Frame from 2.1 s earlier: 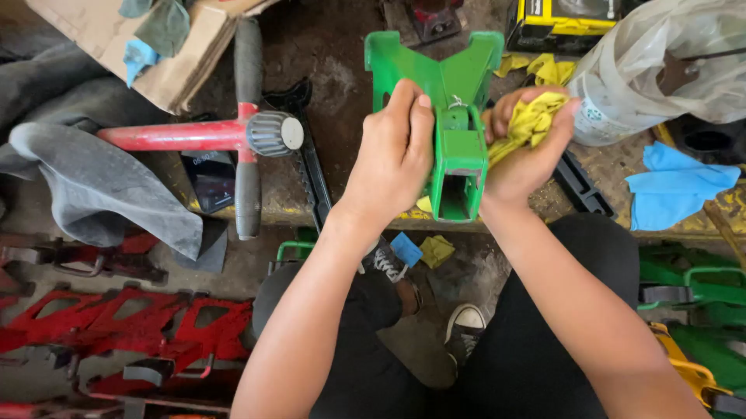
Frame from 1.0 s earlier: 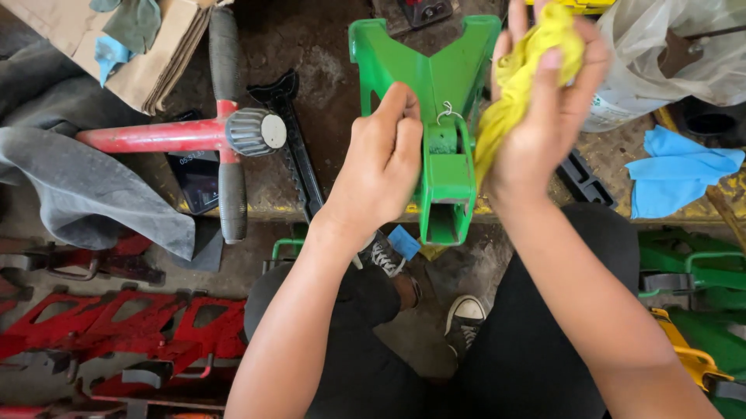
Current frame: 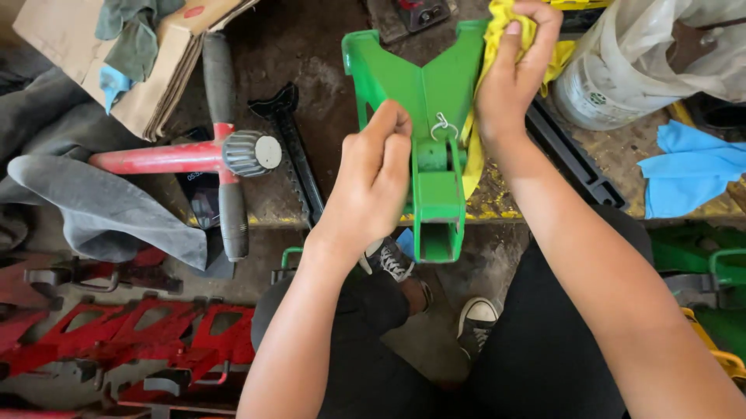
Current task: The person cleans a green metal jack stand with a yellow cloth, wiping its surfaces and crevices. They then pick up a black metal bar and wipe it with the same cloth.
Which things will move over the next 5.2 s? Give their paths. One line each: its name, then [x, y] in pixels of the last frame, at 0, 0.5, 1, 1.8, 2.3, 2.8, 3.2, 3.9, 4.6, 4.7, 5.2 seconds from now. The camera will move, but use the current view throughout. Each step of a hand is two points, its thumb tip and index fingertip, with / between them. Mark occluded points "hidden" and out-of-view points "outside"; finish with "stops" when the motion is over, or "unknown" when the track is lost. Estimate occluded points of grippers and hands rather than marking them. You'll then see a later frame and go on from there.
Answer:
green metal jack stand: [429, 128] [428, 132] [427, 136] [423, 141] [426, 134] [441, 131] [443, 129] [434, 131] [435, 144] stops
yellow cloth: [490, 72] [484, 111] [504, 67] [415, 155] [424, 144] [428, 142] [370, 113] [401, 69] [359, 49] [357, 47] [349, 51]
left hand: [398, 131]/[407, 140] [398, 144]/[408, 149] [397, 152]/[408, 159] [394, 115]/[413, 116] [404, 110]/[408, 135] [405, 103]/[421, 106] [359, 87]/[363, 86] [377, 58]/[376, 43] [341, 63]/[350, 72] [336, 56]/[357, 71] [318, 41]/[351, 50]
right hand: [514, 25]/[518, 14] [518, 6]/[480, 48] [519, 1]/[512, 31] [410, 83]/[391, 119] [467, 159]/[459, 149] [455, 133]/[425, 107] [412, 193]/[400, 87] [445, 177]/[410, 177] [434, 195]/[412, 191] [432, 205]/[412, 200] [435, 215]/[420, 213]

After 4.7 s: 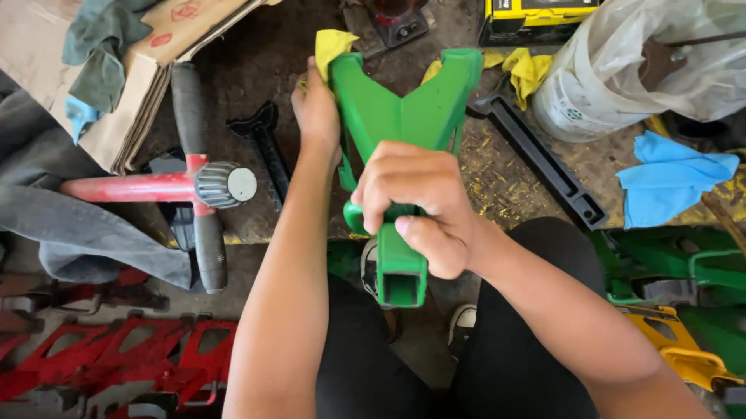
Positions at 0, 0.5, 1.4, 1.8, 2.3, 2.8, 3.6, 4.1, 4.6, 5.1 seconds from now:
yellow cloth: [331, 50] [321, 56] [298, 61] [307, 48] [294, 56] [346, 56] [309, 51] [343, 49] [404, 106] [407, 102]
left hand: [310, 60]/[333, 75] [288, 48]/[324, 55] [283, 54]/[285, 49] [313, 39]/[326, 60] [296, 48]/[311, 53] [348, 54]/[345, 36] [312, 49]/[310, 64] [353, 43]/[339, 44] [379, 83]/[386, 65] [386, 89]/[391, 55]
right hand: [402, 229]/[384, 222] [406, 239]/[392, 234] [391, 254]/[387, 248] [395, 257]/[388, 249] [393, 250]/[388, 243] [395, 241]/[387, 239] [398, 228]/[390, 230] [393, 241]/[389, 236] [398, 223]/[390, 228] [397, 215]/[389, 221]

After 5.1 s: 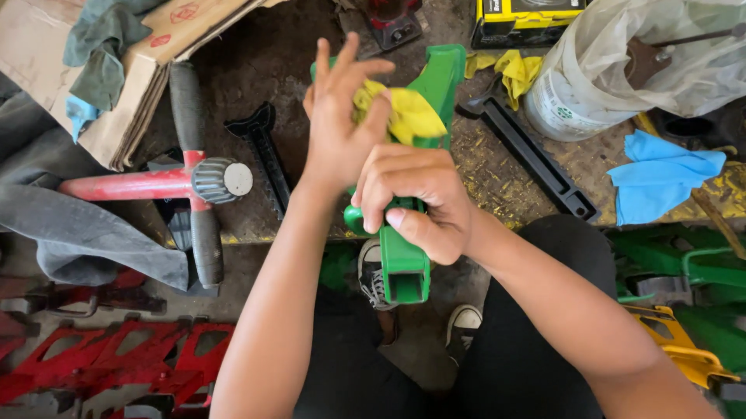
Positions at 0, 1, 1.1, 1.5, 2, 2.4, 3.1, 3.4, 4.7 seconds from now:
green metal jack stand: [395, 161] [400, 160] [401, 158] [398, 148] [407, 139] [414, 135] [401, 143] stops
yellow cloth: [402, 113] [375, 113] [382, 127] [399, 175] [428, 138] [427, 146] [441, 129] [451, 112] [461, 139]
left hand: [382, 101]/[387, 69] [328, 67]/[352, 84] [340, 84]/[360, 88] [399, 184]/[423, 130] [428, 152]/[380, 53] [473, 221]/[329, 36] [445, 220]/[416, 82] [445, 204]/[412, 69] [444, 190]/[420, 88]
right hand: [390, 220]/[383, 226] [395, 210]/[382, 220] [396, 209]/[378, 217] [404, 178]/[381, 132] [400, 150]/[385, 127] [391, 135]/[393, 118] [416, 132]/[426, 102] [427, 125]/[424, 113] [422, 155]/[422, 140]

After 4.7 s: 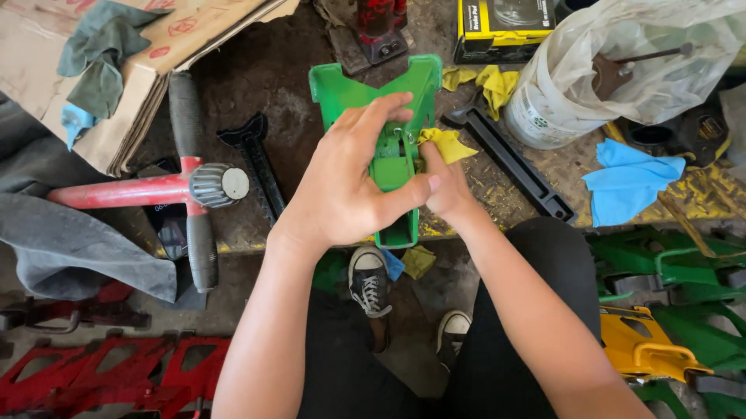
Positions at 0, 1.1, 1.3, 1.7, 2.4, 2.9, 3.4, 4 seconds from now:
yellow cloth: [444, 144] [438, 150] [436, 150] [436, 170] [439, 173] [441, 168] stops
right hand: [409, 160]/[408, 146] [413, 138]/[418, 152] [412, 150]/[436, 146] [408, 172]/[427, 151] [404, 174]/[429, 159] [407, 170]/[420, 149] [407, 169]/[426, 156] [406, 171]/[425, 156]

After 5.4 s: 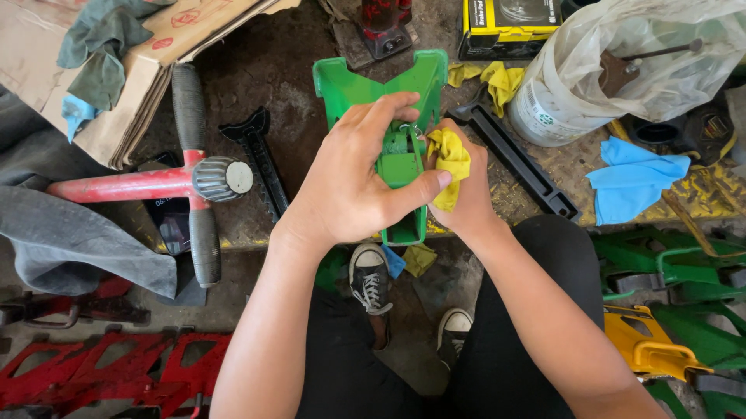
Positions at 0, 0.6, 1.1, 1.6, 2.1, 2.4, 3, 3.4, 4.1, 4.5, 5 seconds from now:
yellow cloth: [450, 162] [450, 162] [452, 162] [469, 188] [460, 171] [464, 171] [453, 170] [452, 170] [457, 172] [453, 171] [451, 183]
right hand: [424, 157]/[432, 150] [421, 157]/[431, 150] [416, 166]/[429, 157] [435, 186]/[420, 178] [425, 158]/[426, 142] [430, 162]/[424, 141] [422, 146]/[424, 140] [417, 154]/[425, 141] [419, 156]/[425, 144] stops

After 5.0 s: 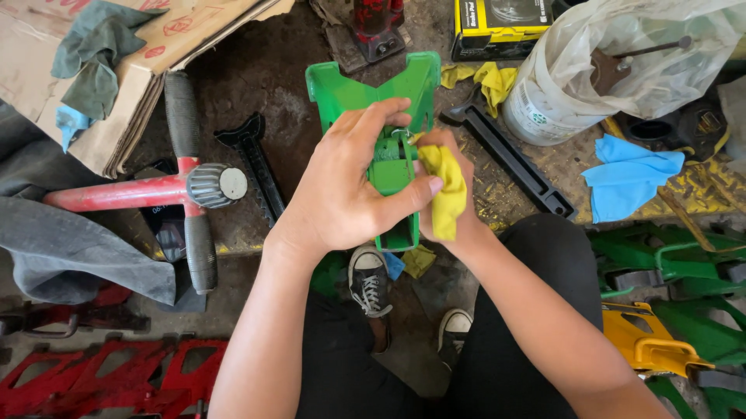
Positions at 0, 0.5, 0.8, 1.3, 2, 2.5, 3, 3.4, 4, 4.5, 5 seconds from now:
yellow cloth: [445, 184] [449, 164] [446, 170] [447, 168] [448, 168] stops

